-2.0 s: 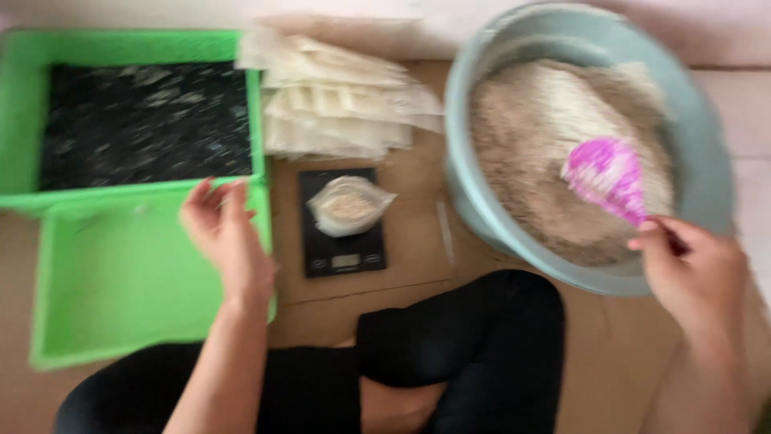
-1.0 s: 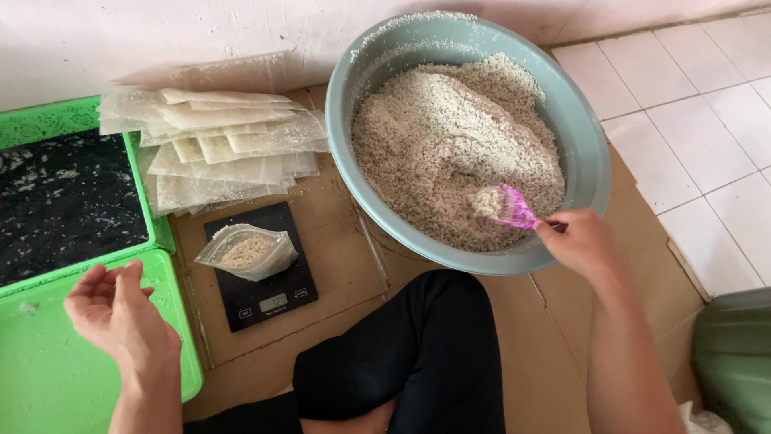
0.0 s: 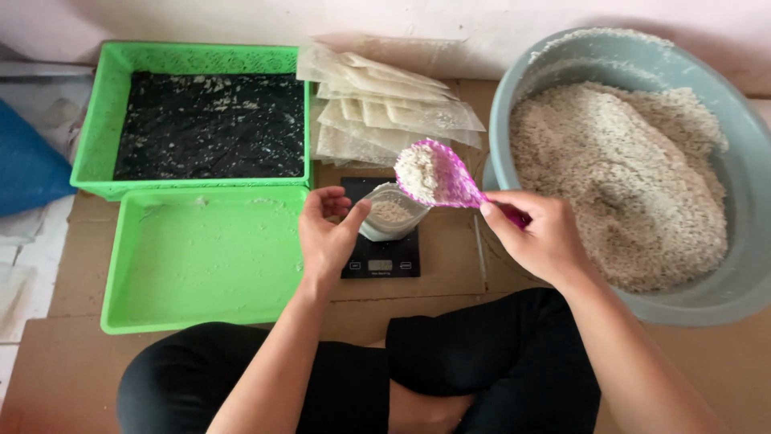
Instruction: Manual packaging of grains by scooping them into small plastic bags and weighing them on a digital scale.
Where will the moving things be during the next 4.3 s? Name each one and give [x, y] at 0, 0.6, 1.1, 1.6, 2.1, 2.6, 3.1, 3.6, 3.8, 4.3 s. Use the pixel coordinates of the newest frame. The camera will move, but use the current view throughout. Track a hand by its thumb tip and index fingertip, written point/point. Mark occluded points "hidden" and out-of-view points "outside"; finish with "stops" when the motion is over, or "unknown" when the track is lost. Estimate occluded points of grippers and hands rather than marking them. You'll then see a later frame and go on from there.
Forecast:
pink plastic scoop: [452, 183] [425, 191] [433, 195] [601, 167] [674, 242] [659, 240] [633, 243] [658, 242] [672, 234] [509, 188]
left hand: [368, 203]/[345, 194] [369, 201]/[348, 192] [373, 202]/[353, 193] [331, 183]/[358, 181] [359, 176]/[381, 188] [386, 207]/[397, 198] [377, 198]/[367, 180] [357, 194]/[350, 178] [341, 195]/[344, 188] [368, 205]/[361, 194]
right hand: [484, 204]/[481, 195] [466, 212]/[462, 206] [468, 214]/[465, 204] [621, 220]/[614, 209] [703, 273]/[701, 267] [688, 271]/[682, 270] [645, 260]/[640, 263] [687, 268]/[675, 274] [702, 264]/[696, 263] [542, 225]/[538, 227]

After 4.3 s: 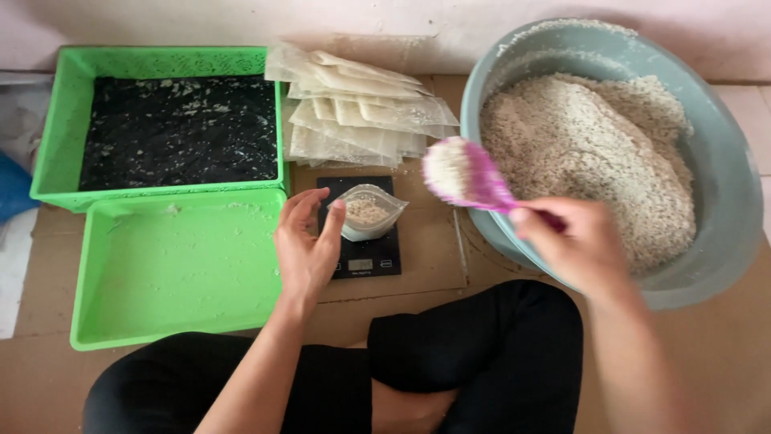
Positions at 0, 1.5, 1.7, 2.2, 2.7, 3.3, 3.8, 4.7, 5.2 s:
pink plastic scoop: [479, 181] [434, 164] [564, 149] [610, 223] stops
left hand: [339, 204]/[333, 193] [334, 195]/[331, 188] [322, 201]/[327, 186] [311, 218]/[318, 197] [323, 226]/[326, 207] [327, 214]/[329, 213] [330, 217]/[336, 219] [328, 220]/[330, 213] [318, 219]/[321, 207]
right hand: [513, 217]/[510, 218] [466, 200]/[462, 193] [588, 197]/[580, 193] [640, 245]/[656, 237] [417, 215]/[415, 195] [392, 206]/[395, 204] [401, 211]/[399, 208] [397, 214]/[393, 204] [417, 215]/[420, 229]

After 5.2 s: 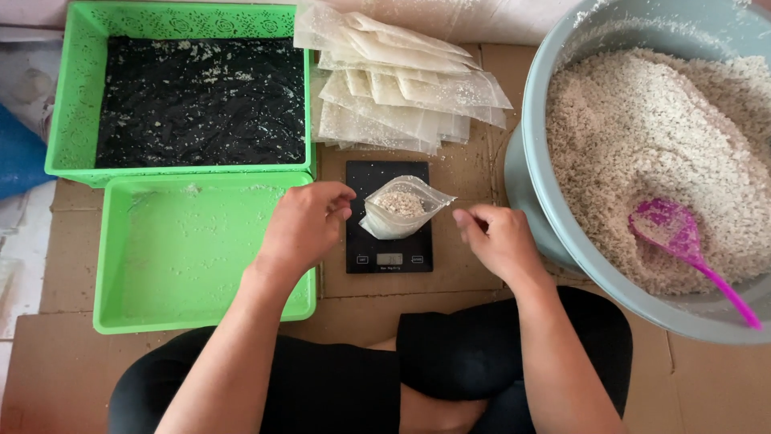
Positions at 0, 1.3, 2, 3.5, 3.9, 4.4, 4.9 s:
pink plastic scoop: [681, 241] [679, 281] [681, 261] [461, 178] [453, 179] [440, 196] [458, 181]
left hand: [348, 213]/[351, 199] [345, 231]/[325, 176] [361, 243]/[351, 183] [382, 258]/[372, 178] [391, 269]/[391, 210] [393, 274]/[391, 213] [393, 270]/[398, 206]
right hand: [458, 216]/[461, 231] [728, 300]/[755, 338] [724, 291]/[758, 331] [500, 200]/[494, 186] [493, 195]/[486, 184] [481, 231]/[477, 214] [497, 216]/[496, 207]

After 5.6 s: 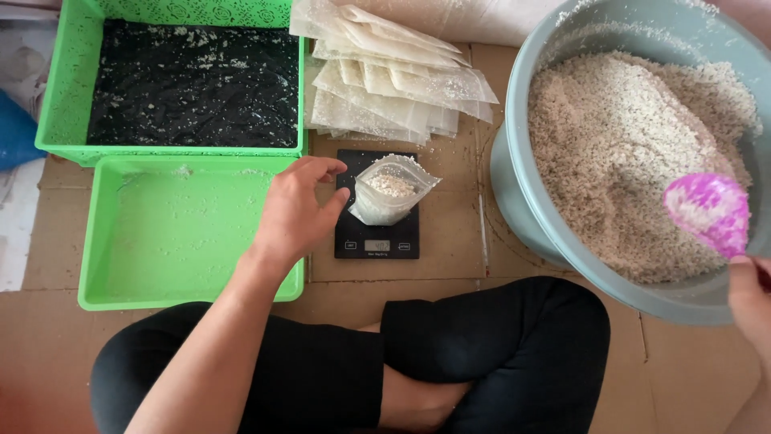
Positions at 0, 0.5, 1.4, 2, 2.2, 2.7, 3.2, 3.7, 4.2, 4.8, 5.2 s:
pink plastic scoop: [716, 222] [653, 234] [638, 231] [662, 224] [670, 226] [653, 202] [453, 162] [428, 177] [723, 140] [637, 213] [660, 216]
left hand: [342, 194]/[344, 170] [343, 193]/[349, 176] [346, 198]/[345, 179] [348, 202]/[347, 181] [346, 200]/[345, 179] [352, 198]/[352, 177] [361, 219]/[376, 191] [362, 223]/[380, 191] [368, 216]/[379, 175] [342, 177]/[328, 134] [334, 173]/[329, 144]
right hand: [738, 257]/[726, 266] [683, 262]/[678, 273] [655, 249]/[656, 280] [682, 250]/[674, 246] [692, 251]/[691, 247] [684, 242]/[681, 224] [485, 185]/[476, 166] [482, 205]/[457, 192] [724, 194]/[711, 196] [656, 230]/[657, 261] [685, 248]/[690, 251]

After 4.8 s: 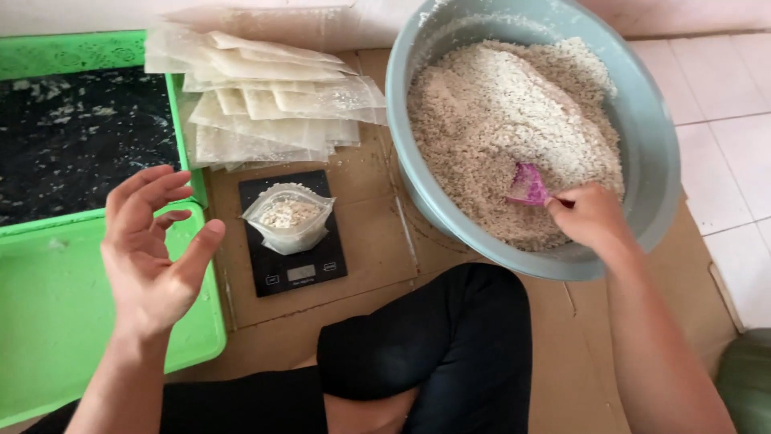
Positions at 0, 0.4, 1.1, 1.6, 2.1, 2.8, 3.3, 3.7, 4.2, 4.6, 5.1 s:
pink plastic scoop: [530, 188] [549, 187] [348, 181] [330, 197] [497, 122] [528, 209] [555, 192] [409, 181] [340, 186] [346, 180] [367, 168]
left hand: [215, 222]/[186, 180] [212, 218]/[197, 189] [254, 257]/[263, 222] [259, 261]/[267, 225] [251, 253]/[260, 215] [228, 227]/[214, 190] [226, 228]/[220, 200] [240, 231]/[238, 210] stops
right hand: [548, 200]/[555, 228] [573, 212]/[579, 213] [379, 205]/[369, 193] [366, 223]/[357, 209] [512, 168]/[520, 152] [550, 222]/[554, 247] [583, 222]/[590, 216] [441, 220]/[442, 203] [367, 203]/[365, 196] [372, 201]/[371, 192] [397, 197]/[397, 186]

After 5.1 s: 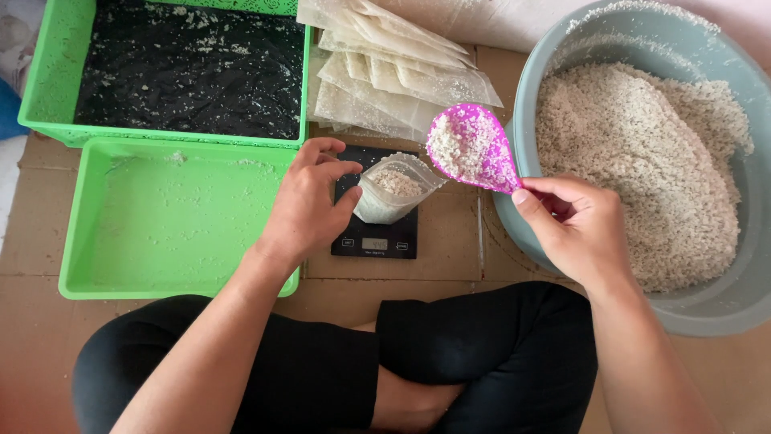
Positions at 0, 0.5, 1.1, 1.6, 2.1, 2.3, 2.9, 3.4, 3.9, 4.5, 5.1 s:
pink plastic scoop: [485, 159] [467, 158] [461, 166] [500, 152] [632, 218] [642, 227] stops
left hand: [355, 192]/[358, 171] [356, 191]/[358, 170] [357, 191]/[359, 172] [357, 191]/[360, 171] [359, 189]/[362, 173] [359, 184]/[361, 174] [366, 186]/[363, 187] [354, 184]/[356, 187] [350, 180]/[351, 188] [353, 180]/[351, 182] [382, 217]/[382, 133]
right hand: [519, 194]/[522, 184] [498, 185]/[502, 173] [497, 188]/[498, 178] [527, 197]/[527, 183] [640, 213]/[664, 201] [460, 199]/[452, 172] [448, 183]/[444, 186] [443, 181]/[441, 185] [459, 181]/[453, 184] [440, 179]/[437, 181] [407, 210]/[428, 150]

